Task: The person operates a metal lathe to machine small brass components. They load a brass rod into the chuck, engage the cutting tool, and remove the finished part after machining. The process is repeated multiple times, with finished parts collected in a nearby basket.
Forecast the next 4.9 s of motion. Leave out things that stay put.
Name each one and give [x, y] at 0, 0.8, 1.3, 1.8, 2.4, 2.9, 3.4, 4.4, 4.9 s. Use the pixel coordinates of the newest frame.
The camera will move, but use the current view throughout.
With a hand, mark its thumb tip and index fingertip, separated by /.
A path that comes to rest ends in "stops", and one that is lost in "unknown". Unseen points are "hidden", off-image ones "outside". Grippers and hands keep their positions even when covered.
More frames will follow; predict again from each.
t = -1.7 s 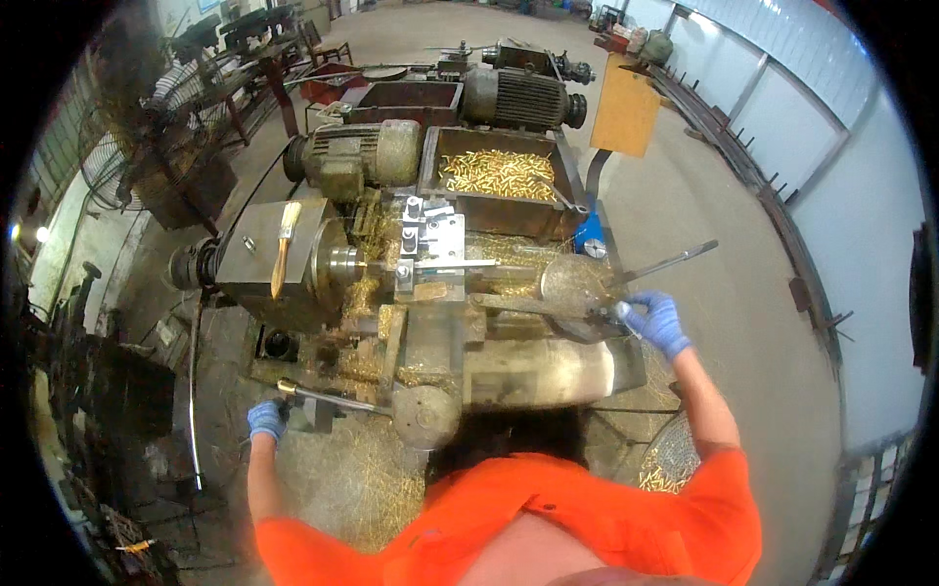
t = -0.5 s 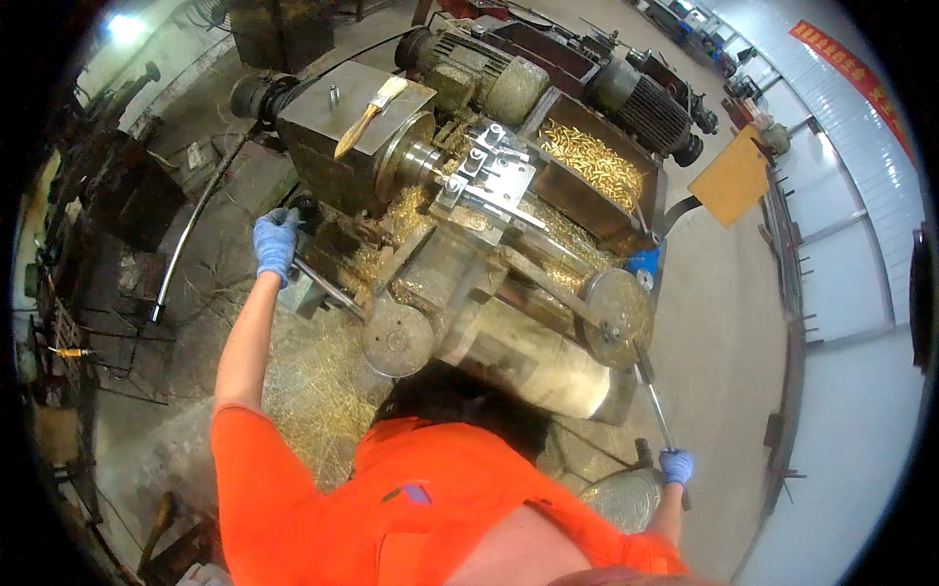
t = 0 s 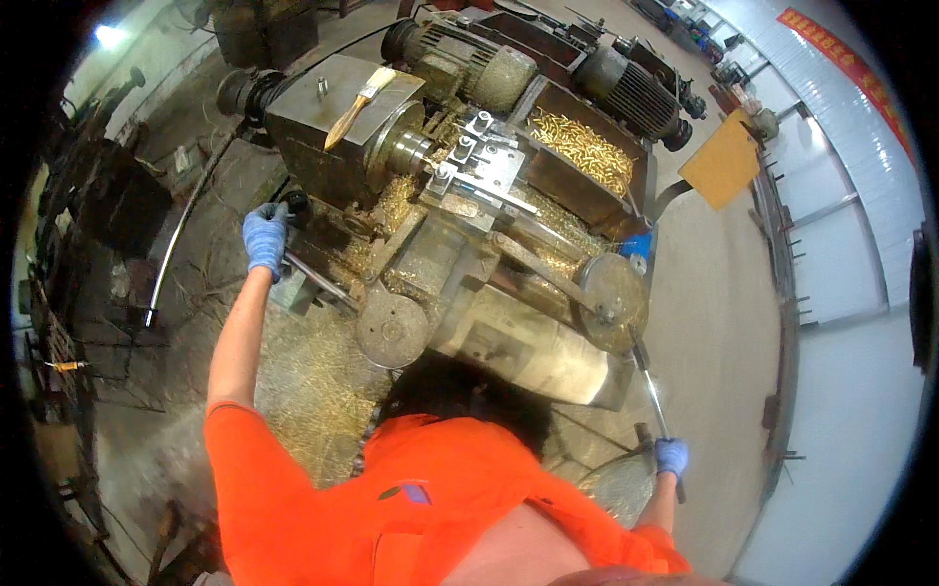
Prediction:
chrome lever with brass tip: [315, 275] [306, 283] [287, 346] [290, 338] [288, 336] [303, 334] stops
long steel lever with dark grip: [656, 407] [670, 355] [666, 375] [665, 387] [663, 384] [663, 389] [661, 392] [657, 403] [656, 408]
steel lathe tool carriage: [480, 167] [484, 172] [473, 191] [475, 189] [475, 186] [470, 174] stops
left hand: [285, 205]/[283, 211] [276, 229]/[274, 238] [244, 318]/[245, 325] [248, 308]/[247, 315] [249, 308]/[245, 314] [302, 286]/[294, 285] stops
right hand: [661, 441]/[666, 447] [677, 364]/[685, 363] [683, 397]/[689, 401] [682, 418]/[685, 422] [679, 420]/[681, 424] [676, 426]/[679, 428] [673, 432]/[677, 436] [661, 446]/[667, 450] [656, 452]/[663, 456]

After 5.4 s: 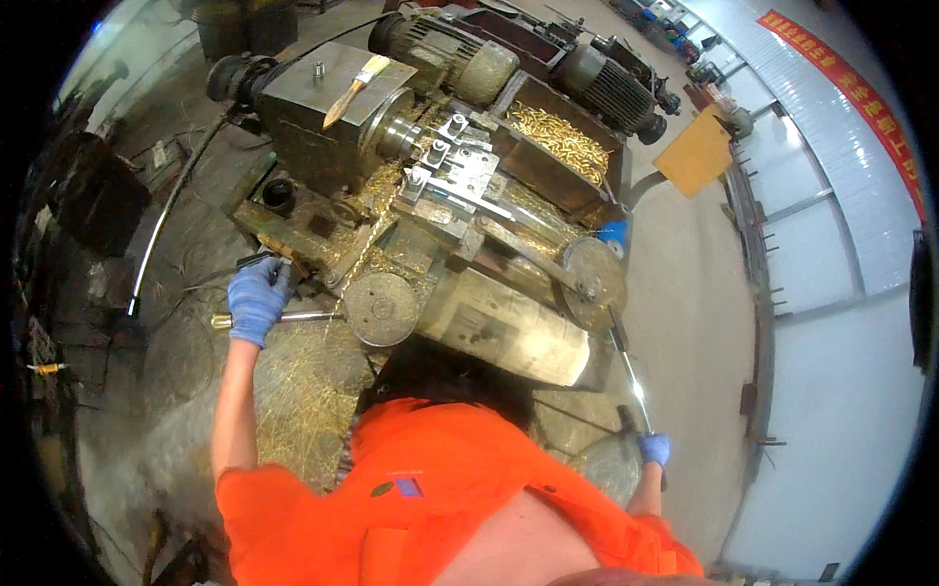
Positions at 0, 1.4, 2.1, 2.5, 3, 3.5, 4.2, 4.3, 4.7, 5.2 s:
chrome lever with brass tip: [285, 316] [299, 398] [303, 385] [303, 385] [303, 385] [303, 385] [303, 385] [303, 385] [320, 368] [320, 369]
long steel lever with dark grip: [638, 393] [650, 325] [640, 364] [641, 363] [644, 364] [644, 363] [643, 366] stops
steel lathe tool carriage: [456, 167] [441, 196] [424, 187] [431, 185] stops
left hand: [287, 269]/[279, 266] [261, 401]/[274, 420] [348, 297]/[330, 287] [288, 289]/[283, 283] [341, 272]/[334, 274] [348, 372]/[350, 356] [213, 390]/[206, 386] [238, 378]/[234, 371] [335, 374]/[326, 368] [337, 372]/[327, 371]
right hand: [642, 435]/[650, 440] [654, 328]/[662, 321] [638, 368]/[645, 372] [638, 369]/[647, 372] [641, 370]/[650, 372] [642, 370]/[653, 370] [642, 376]/[651, 375] [648, 385]/[657, 385] [662, 412]/[669, 417] [660, 417]/[668, 421]

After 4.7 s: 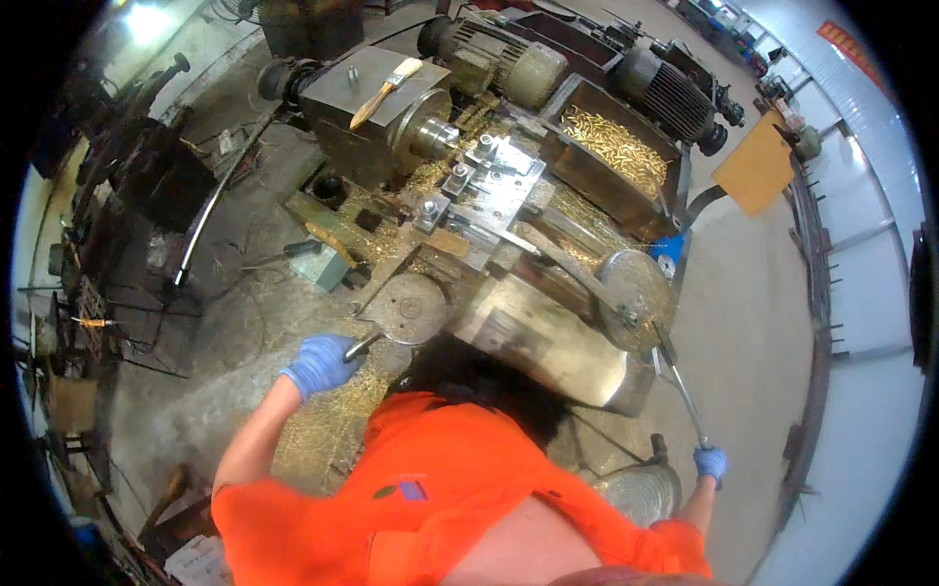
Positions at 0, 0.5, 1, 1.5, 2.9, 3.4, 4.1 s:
chrome lever with brass tip: [349, 355] [349, 355] [349, 354] [349, 353] [331, 373] [327, 303] [334, 249]
long steel lever with dark grip: [687, 398] [685, 403] [683, 409] [682, 413] [696, 379] [712, 335] [665, 408]
steel lathe tool carriage: [489, 185] [493, 185] [496, 184] [496, 186] [491, 192] [516, 190] [509, 163]
left hand: [361, 362]/[354, 356] [362, 361]/[355, 358] [360, 362]/[352, 357] [359, 362]/[353, 354] [289, 373]/[298, 384] [282, 248]/[285, 263] [314, 182]/[317, 194]
right hand: [698, 450]/[705, 455] [695, 455]/[702, 460] [690, 460]/[699, 467] [685, 465]/[693, 473] [691, 379]/[701, 376] [704, 337]/[714, 326] [656, 406]/[665, 414]

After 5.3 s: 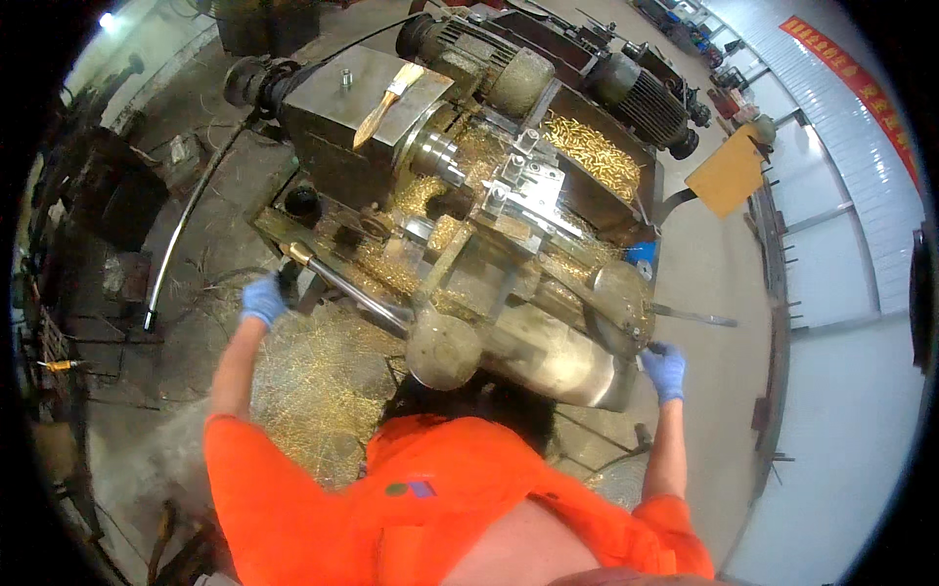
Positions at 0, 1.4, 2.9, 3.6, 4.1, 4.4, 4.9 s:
wooden-handled paintbrush: [387, 103] [387, 103] hidden hidden hidden [497, 100] [375, 161]
long curved lever with black knob: [182, 220] [227, 219] [222, 243] stops
left hand: [285, 291]/[277, 281] [222, 321]/[205, 318] [450, 158]/[441, 155] [484, 147]/[482, 144] [498, 106]/[486, 97] [485, 86]/[475, 78] [451, 143]/[450, 134]
right hand: [644, 349]/[653, 345] [460, 188]/[485, 186] [585, 344]/[593, 335] [587, 356]/[597, 350] [586, 362]/[595, 357] stops

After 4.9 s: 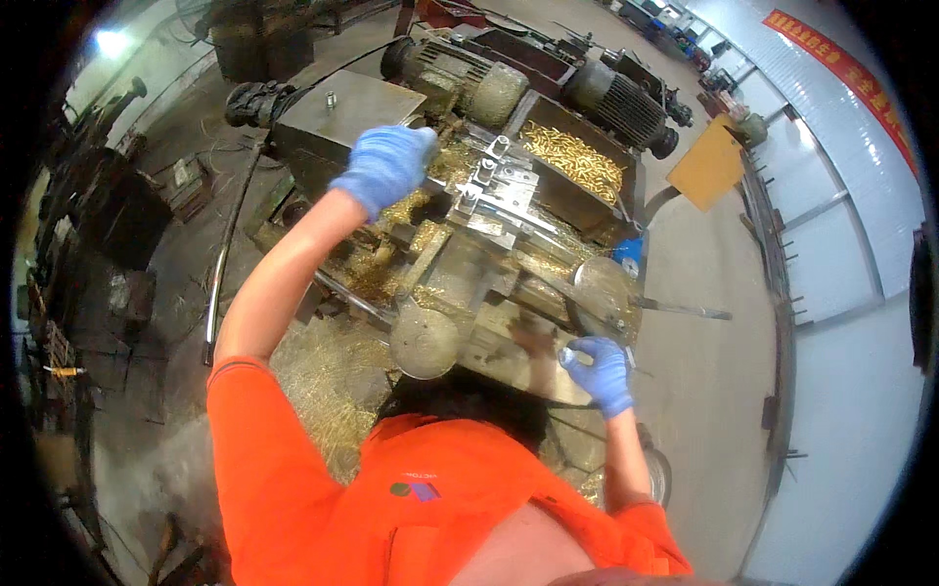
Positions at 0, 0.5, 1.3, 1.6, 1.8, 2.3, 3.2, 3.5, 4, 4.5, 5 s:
wooden-handled paintbrush: [360, 172] [280, 235] [286, 230] [281, 233] [269, 218] [341, 113] [316, 118] [318, 108] [347, 114] [320, 133] [337, 132]
left hand: [424, 152]/[424, 145] [267, 253]/[263, 243] [268, 232]/[265, 240] [259, 243]/[254, 248] [253, 237]/[248, 234] [315, 150]/[327, 121] [291, 152]/[297, 127] [292, 140]/[301, 112] [322, 128]/[337, 108] [292, 169]/[308, 139] [304, 170]/[322, 135]
right hand: [565, 354]/[573, 348] [543, 351]/[551, 344] [544, 362]/[551, 356] [544, 361]/[551, 354] [550, 361]/[557, 354] [558, 371]/[567, 364] [558, 371]/[566, 366] [557, 371]/[565, 365] [561, 374]/[569, 368] stops

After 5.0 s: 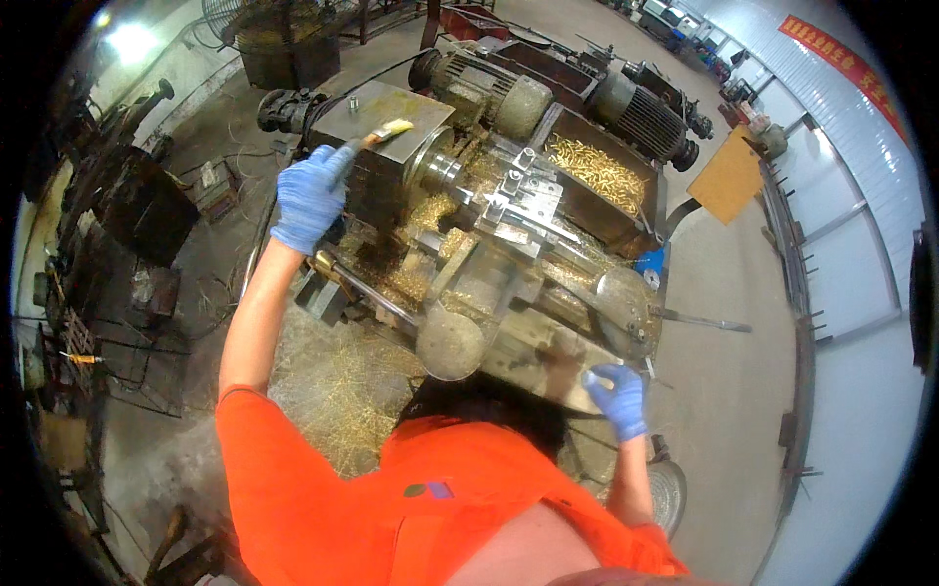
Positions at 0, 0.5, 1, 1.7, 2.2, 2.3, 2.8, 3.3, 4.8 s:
wooden-handled paintbrush: [373, 138] [385, 127] [398, 127] [379, 127] stops
small brass workpiece: hidden hidden hidden hidden [606, 486] [609, 484] [625, 451] [643, 407] [459, 185]
left hand: [340, 173]/[359, 140] [363, 161]/[369, 143] [368, 159]/[370, 136] [230, 224]/[224, 220] [229, 229]/[226, 228] [236, 223]/[231, 219] [254, 219]/[244, 208] [443, 266]/[448, 260] [255, 325]/[245, 323]
right hand: [587, 378]/[597, 372] [586, 376]/[594, 370] [597, 384]/[605, 381] [622, 496]/[627, 496] [601, 493]/[612, 490] [603, 491]/[610, 493] [598, 489]/[610, 492] [643, 413]/[645, 408] [455, 204]/[460, 186]

